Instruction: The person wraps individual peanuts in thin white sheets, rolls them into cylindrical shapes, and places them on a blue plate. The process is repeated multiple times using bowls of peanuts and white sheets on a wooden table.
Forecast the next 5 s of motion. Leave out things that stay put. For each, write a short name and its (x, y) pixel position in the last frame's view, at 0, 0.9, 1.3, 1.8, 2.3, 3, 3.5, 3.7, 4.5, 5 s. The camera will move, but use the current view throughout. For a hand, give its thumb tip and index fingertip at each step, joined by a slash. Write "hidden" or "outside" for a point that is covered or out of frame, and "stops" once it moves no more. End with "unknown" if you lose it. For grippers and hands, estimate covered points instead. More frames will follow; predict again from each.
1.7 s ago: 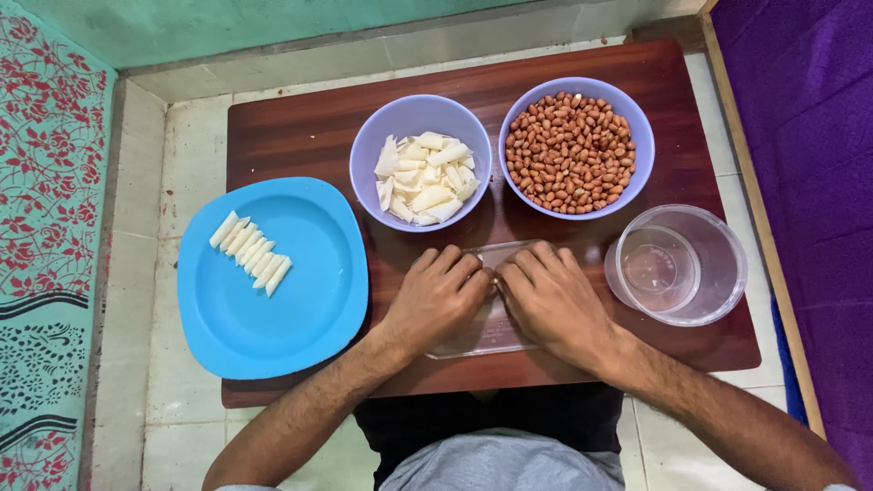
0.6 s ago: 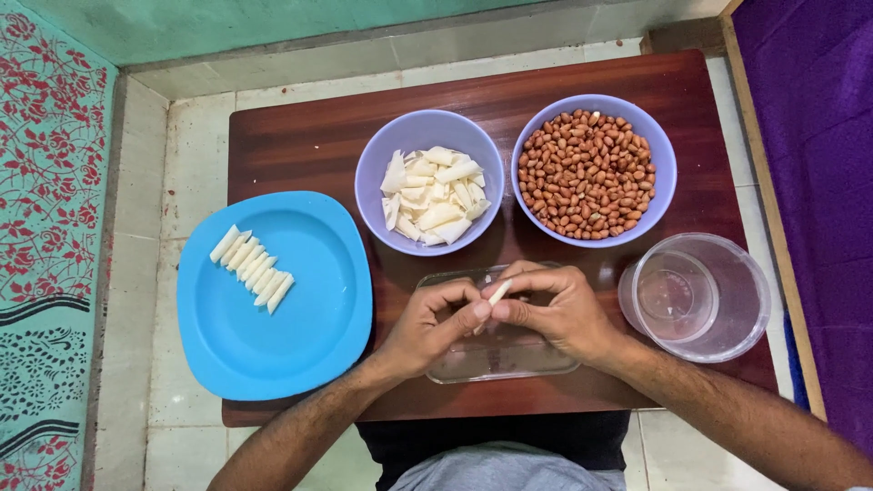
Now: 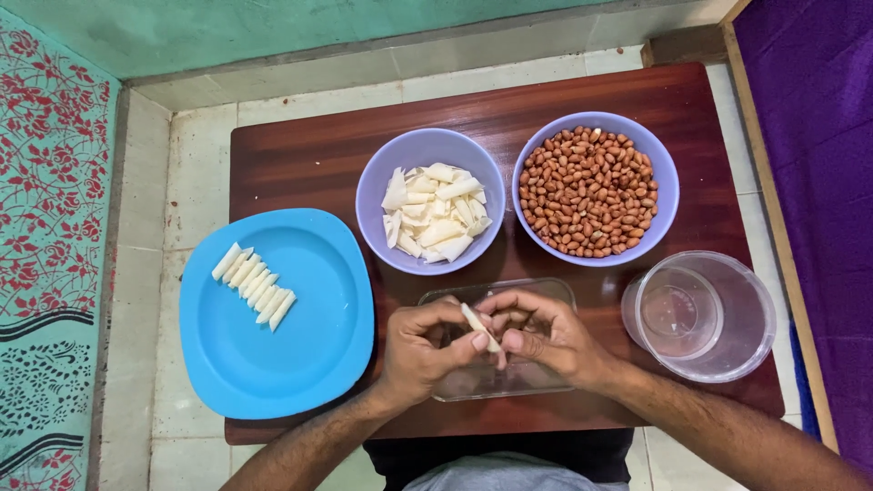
rolled white sheet: (479, 327) (494, 322) (495, 328) (484, 316) (422, 360) (294, 352) (284, 336) (284, 334) (279, 329) hidden
left hand: (486, 338)/(487, 324) (504, 330)/(496, 320) (503, 337)/(492, 332) (497, 325)/(494, 306) (422, 362)/(428, 360) (296, 355)/(295, 351) (291, 342)/(286, 341) (290, 341)/(284, 341) (287, 343)/(278, 342) (407, 274)/(402, 262)
right hand: (504, 341)/(477, 313) (506, 323)/(503, 317) (507, 333)/(496, 323) (504, 307)/(499, 294) (437, 354)/(429, 345) (322, 334)/(322, 335) (313, 318)/(309, 316) (311, 316)/(309, 315) (318, 324)/(312, 321) (465, 251)/(467, 252)

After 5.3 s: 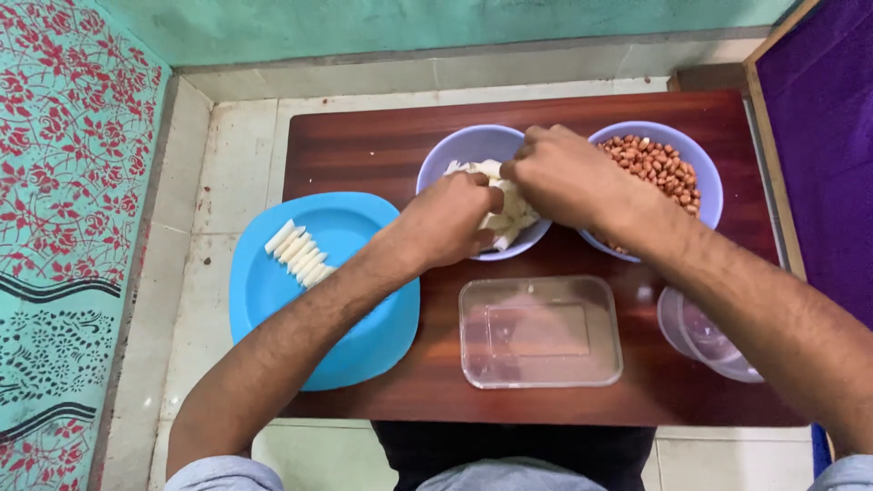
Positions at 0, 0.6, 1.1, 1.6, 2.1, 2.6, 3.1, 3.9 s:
thin white sheet: hidden hidden (507, 174) (519, 171) (521, 181) (533, 202) (537, 218) (545, 259)
left hand: (487, 234)/(491, 213) (490, 201)/(484, 183) (512, 177)/(499, 177) (517, 182)/(506, 181) (518, 189)/(504, 190) (521, 200)/(492, 198) (521, 215)/(514, 206) (529, 252)/(530, 247)
right hand: (525, 186)/(524, 184) (518, 189)/(513, 182) (513, 183)/(491, 156) (526, 184)/(521, 170) (526, 186)/(528, 175) (557, 196)/(549, 182) (558, 219)/(558, 184) (559, 251)/(542, 240)

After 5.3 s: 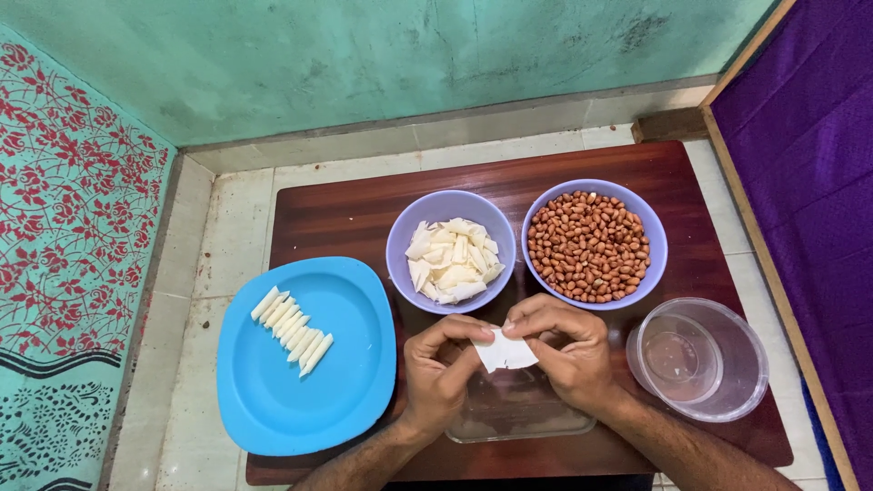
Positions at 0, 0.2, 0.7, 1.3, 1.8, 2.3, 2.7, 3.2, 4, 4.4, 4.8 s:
thin white sheet: (503, 351) (503, 348) (500, 337) (490, 321) (490, 323) (492, 330) (490, 331) (482, 321) (489, 322) (489, 315) (495, 316)
left hand: (488, 343)/(490, 340) (467, 347)/(487, 333) (484, 333)/(471, 320) (487, 333)/(472, 319) (486, 331)/(474, 321) (487, 329)/(482, 324) (485, 329)/(475, 321) (469, 320)/(464, 319) (483, 327)/(473, 304) (479, 322)/(471, 309) (480, 323)/(472, 312)
right hand: (520, 338)/(508, 337) (520, 333)/(507, 332) (517, 314)/(507, 294) (502, 328)/(501, 306) (496, 328)/(491, 306) (496, 328)/(497, 303) (493, 330)/(491, 317) (499, 325)/(502, 298) (505, 323)/(502, 307) (505, 318)/(505, 304) (526, 309)/(515, 300)

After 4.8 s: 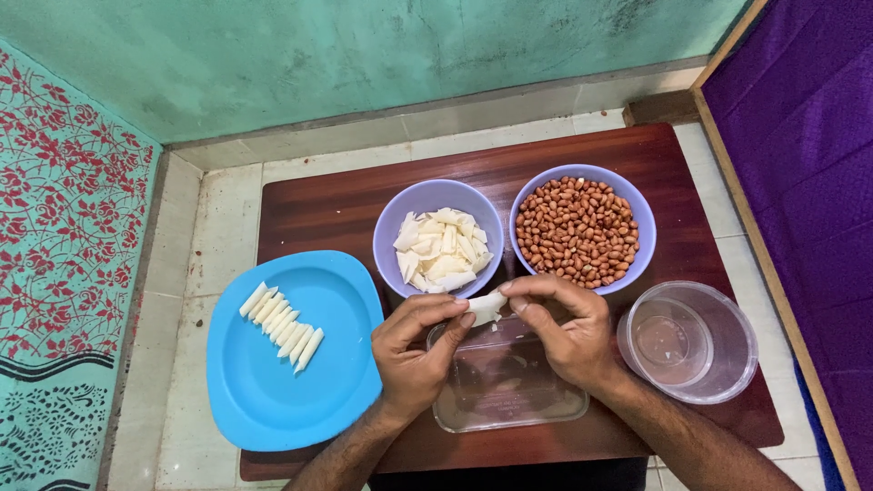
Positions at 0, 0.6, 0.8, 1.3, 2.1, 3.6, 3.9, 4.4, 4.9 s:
thin white sheet: (486, 308) (480, 314) (485, 312) (481, 295) (489, 306) (478, 326) (479, 318) (484, 319) (482, 309)
left hand: (471, 316)/(462, 306) (474, 318)/(467, 312) (477, 322)/(467, 299) (481, 320)/(473, 300) (486, 327)/(478, 302) (463, 328)/(447, 299) (466, 324)/(456, 299) (466, 315)/(456, 292) (462, 304)/(451, 281)
right hand: (517, 300)/(507, 292) (490, 316)/(490, 304) (502, 306)/(498, 278) (498, 306)/(503, 269) (520, 289)/(502, 273) (487, 319)/(480, 311) (490, 312)/(484, 304) (492, 312)/(478, 298) (495, 292)/(477, 277)

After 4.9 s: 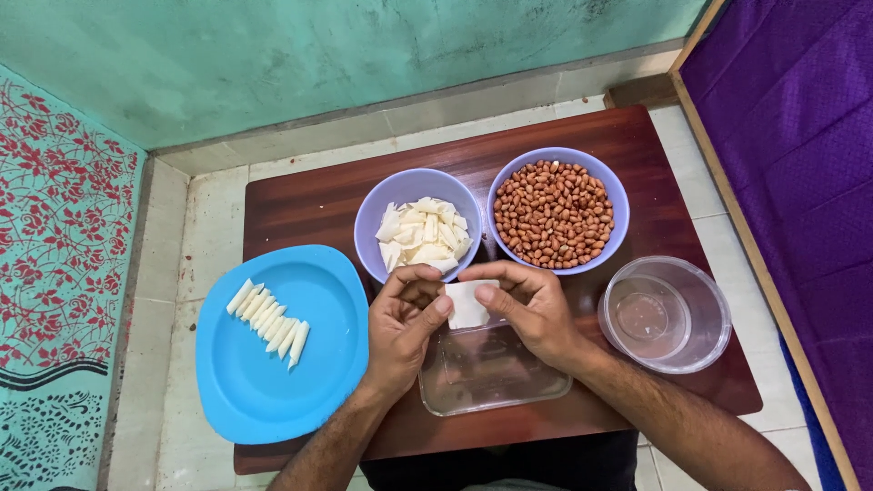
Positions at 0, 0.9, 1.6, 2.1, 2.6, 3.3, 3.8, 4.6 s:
thin white sheet: (469, 303) (477, 334) (479, 337) (475, 336) (481, 346) stops
left hand: (448, 299)/(437, 277) (464, 354)/(466, 350) (494, 412)/(489, 349) (481, 400)/(481, 349) (488, 365)/(490, 343) (530, 246)/(532, 203) (530, 224)/(540, 191) (537, 222)/(537, 189)
right hand: (478, 285)/(461, 271) (497, 327)/(487, 315) (502, 357)/(503, 350) (548, 243)/(538, 234) (549, 243)/(556, 241) (576, 250)/(564, 250) (586, 197)/(579, 204) (575, 178)/(563, 188)

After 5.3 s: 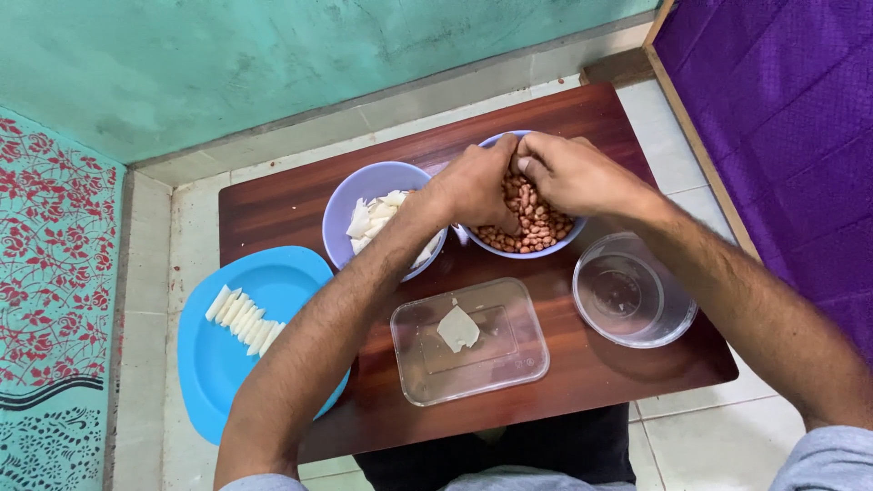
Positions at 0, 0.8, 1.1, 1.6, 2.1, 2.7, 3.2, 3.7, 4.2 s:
left hand: (518, 232)/(513, 158) (501, 179)/(520, 169) (471, 211)/(474, 208) (471, 194)/(474, 190) (404, 187)/(403, 181) (424, 198)/(419, 198) (437, 193)/(431, 185) (487, 205)/(493, 193) (493, 221)/(501, 197)
right hand: (525, 166)/(519, 168) (525, 183)/(519, 184) (512, 210)/(506, 217) (519, 201)/(509, 196) (500, 281)/(487, 274) (486, 269)/(486, 267) (502, 230)/(503, 221) (538, 198)/(532, 195) (557, 203)/(557, 199)

